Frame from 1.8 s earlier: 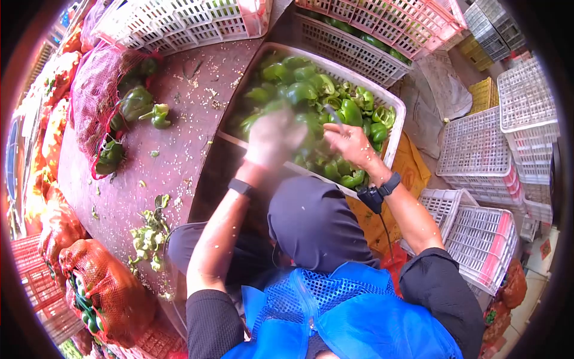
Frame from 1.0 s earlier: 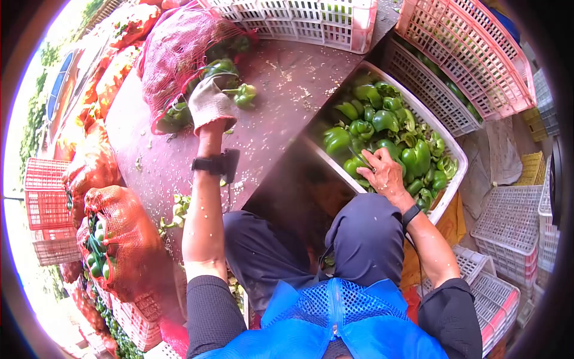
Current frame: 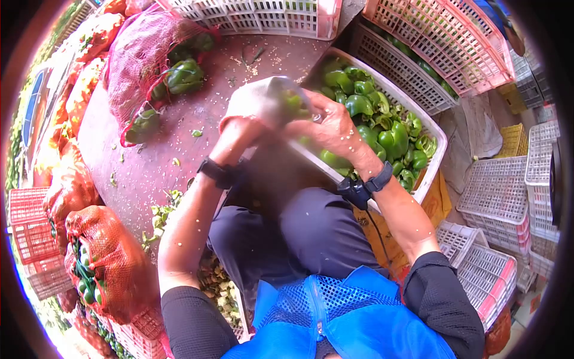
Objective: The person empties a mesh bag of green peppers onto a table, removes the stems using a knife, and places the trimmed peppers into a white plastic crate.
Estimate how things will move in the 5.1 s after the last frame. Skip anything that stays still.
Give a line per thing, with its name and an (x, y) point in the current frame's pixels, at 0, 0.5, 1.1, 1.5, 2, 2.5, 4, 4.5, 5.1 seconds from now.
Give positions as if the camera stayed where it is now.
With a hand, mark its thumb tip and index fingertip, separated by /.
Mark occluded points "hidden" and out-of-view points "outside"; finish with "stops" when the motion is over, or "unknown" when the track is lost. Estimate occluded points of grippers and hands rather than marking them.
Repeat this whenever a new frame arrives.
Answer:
small curved knife: (307, 113) (344, 95) (350, 87) (388, 80) (381, 101) (184, 52) (321, 68) (386, 91) hidden
small green pepper: (289, 101) (318, 111) (324, 109) (285, 118) hidden hidden hidden hidden hidden
large dark green pepper: (184, 77) (184, 77) (184, 77) (184, 77) (184, 77) (181, 77) (307, 92) (347, 106) hidden
left hand: (271, 114)/(275, 88) (320, 117)/(319, 102) (318, 116)/(305, 95) (267, 91)/(283, 92) (177, 156)/(178, 148) (182, 79)/(186, 84) (300, 95)/(297, 76) (310, 70)/(310, 72) (306, 81)/(308, 70)
right hand: (291, 126)/(293, 91) (327, 135)/(321, 111) (321, 123)/(320, 112) (359, 112)/(355, 104) (364, 116)/(370, 102) (189, 67)/(191, 52) (309, 101)/(307, 78) (369, 96)/(362, 90) (378, 106)/(383, 88)

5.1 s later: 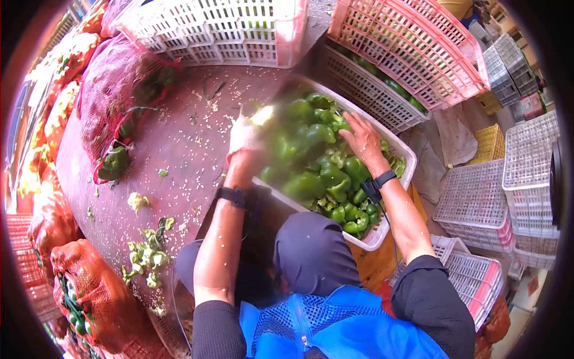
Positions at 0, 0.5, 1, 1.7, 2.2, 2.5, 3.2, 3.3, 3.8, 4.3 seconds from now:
small curved knife: hidden hidden (323, 109) (402, 131) (360, 128) (286, 102) (163, 143) (139, 149) (115, 146) (157, 114)
round green pepper: (114, 163) (114, 163) (114, 163) (114, 163) (114, 163) (114, 163) (115, 161) (125, 159) (126, 158) (170, 139)
left hand: (264, 116)/(267, 105) (281, 157)/(284, 141) (303, 166)/(304, 148) (341, 158)/(348, 153) (333, 150)/(331, 136) (263, 145)/(263, 126) (108, 184)/(110, 181) (113, 183)/(115, 183) (122, 168)/(122, 160) (117, 183)/(122, 177)
right hand: (342, 133)/(346, 113) (304, 151)/(294, 127) (320, 130)/(321, 116) (380, 143)/(377, 134) (336, 153)/(335, 137) (270, 141)/(270, 124) (174, 165)/(170, 151) (152, 168)/(145, 153) (126, 169)/(122, 155) (160, 149)/(159, 129)

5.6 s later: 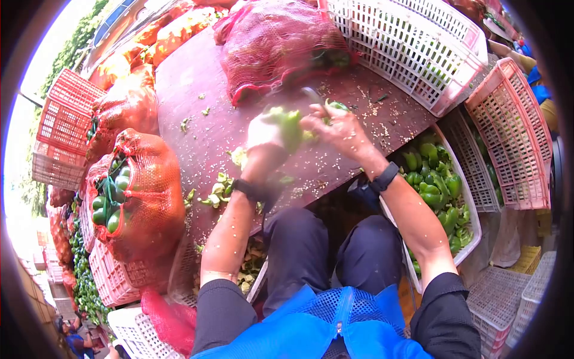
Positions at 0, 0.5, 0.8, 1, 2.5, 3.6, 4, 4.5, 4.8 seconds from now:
small curved knife: (317, 100) (388, 111) (457, 161) (473, 196) hidden (430, 140) (440, 143) (429, 150) (414, 154)
round green pepper: (338, 109) (338, 109) (338, 109) (338, 109) hidden (393, 141) (397, 144) (375, 134) (384, 134)
light green pepper: (287, 127) (360, 126) (420, 161) (443, 196) hidden hidden hidden hidden hidden
left hand: (293, 132)/(294, 124) (361, 133)/(359, 128) (404, 149)/(407, 150) (439, 183)/(438, 177) (352, 116)/(345, 112) (404, 146)/(408, 136) (412, 139)/(411, 132) (392, 142)/(389, 134) (389, 127)/(385, 122)
right hand: (306, 122)/(314, 108) (372, 143)/(366, 127) (436, 180)/(431, 174) (452, 207)/(448, 196) (427, 207)/(437, 188) (413, 154)/(406, 137) (422, 156)/(409, 144) (414, 164)/(413, 155) (413, 164)/(400, 182)

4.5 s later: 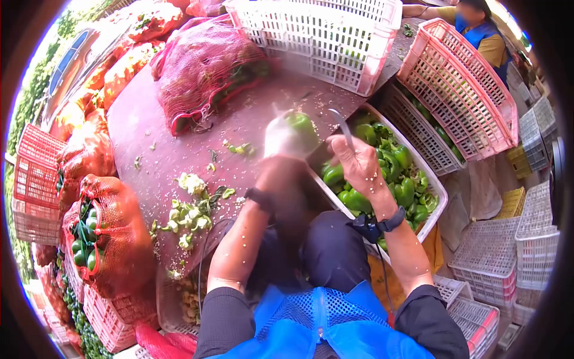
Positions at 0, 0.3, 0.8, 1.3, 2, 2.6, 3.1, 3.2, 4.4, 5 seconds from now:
small curved knife: (344, 128) (330, 136) (330, 126) (350, 122) (362, 123) (419, 181) (437, 200) (439, 206) (326, 121) (210, 157)
round green pepper: (300, 129) (311, 127) (310, 134) (322, 137) (361, 145) (402, 188) hidden hidden hidden hidden
left hand: (312, 132)/(309, 125) (308, 119)/(305, 116) (309, 119)/(316, 121) (330, 143)/(318, 117) (360, 158)/(362, 139) (391, 192)/(397, 175) (389, 216)/(388, 210) (386, 221)/(382, 218) (304, 124)/(305, 133) (184, 183)/(185, 171)
right hand: (330, 145)/(332, 138) (328, 145)/(326, 167) (317, 146)/(319, 125) (326, 149)/(331, 137) (361, 162)/(367, 130) (402, 195)/(404, 182) (417, 203)/(418, 195) (420, 208)/(422, 198) (307, 155)/(315, 143) (223, 186)/(218, 152)

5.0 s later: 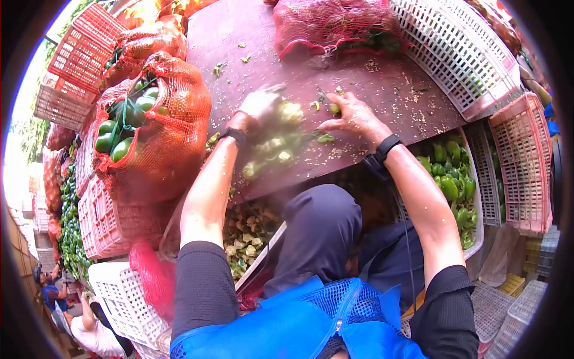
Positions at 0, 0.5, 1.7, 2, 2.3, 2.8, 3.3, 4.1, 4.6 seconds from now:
small curved knife: (323, 94) (233, 182) (374, 25) (398, 63) (430, 103) (438, 114) (433, 112) (509, 177) (510, 152)
pink mesh bag: (332, 24) (332, 24) (330, 16) (338, 30) (346, 56) (348, 75) (340, 50) outside hidden
pile of pepper stems and cores: (274, 145) (235, 212) hidden hidden hidden hidden hidden hidden hidden
left hand: (277, 107)/(282, 96) (215, 209)/(217, 199) (286, 34)/(284, 35) (303, 74)/(301, 76) (345, 130)/(352, 128) outside outside unknown
right hand: (325, 128)/(331, 94) (256, 200)/(245, 189) (357, 25)/(360, 35) (383, 71)/(383, 77) (416, 112)/(416, 116) (424, 119)/(422, 124) (420, 109)/(418, 118) (504, 178)/(488, 193) (504, 141)/(487, 162)

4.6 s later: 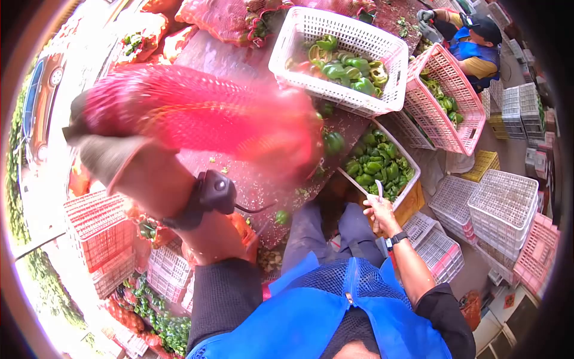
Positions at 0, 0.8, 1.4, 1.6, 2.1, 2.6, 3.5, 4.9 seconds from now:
small curved knife: (379, 189) (383, 192) (388, 227) (385, 233) (381, 243) (381, 224) (379, 186) hidden
pink mesh bag: (211, 117) (208, 125) (208, 132) stops
large green pepper with long stem: (333, 142) (333, 142) (333, 142) (333, 142) (333, 142) (332, 146) (365, 191) (344, 167)
left hand: (97, 113)/(97, 105) (143, 98)/(122, 90) (277, 226)/(275, 219) (314, 254)/(313, 249) (329, 279)/(331, 274) (308, 183)/(310, 169) (358, 182)/(359, 176) (331, 166)/(336, 158)
right hand: (370, 196)/(368, 198) (374, 199)/(372, 201) (383, 238)/(387, 232) (387, 249)/(390, 241) (389, 250)/(390, 250) (339, 152)/(332, 133) (366, 194)/(374, 182) (365, 197)/(367, 189)

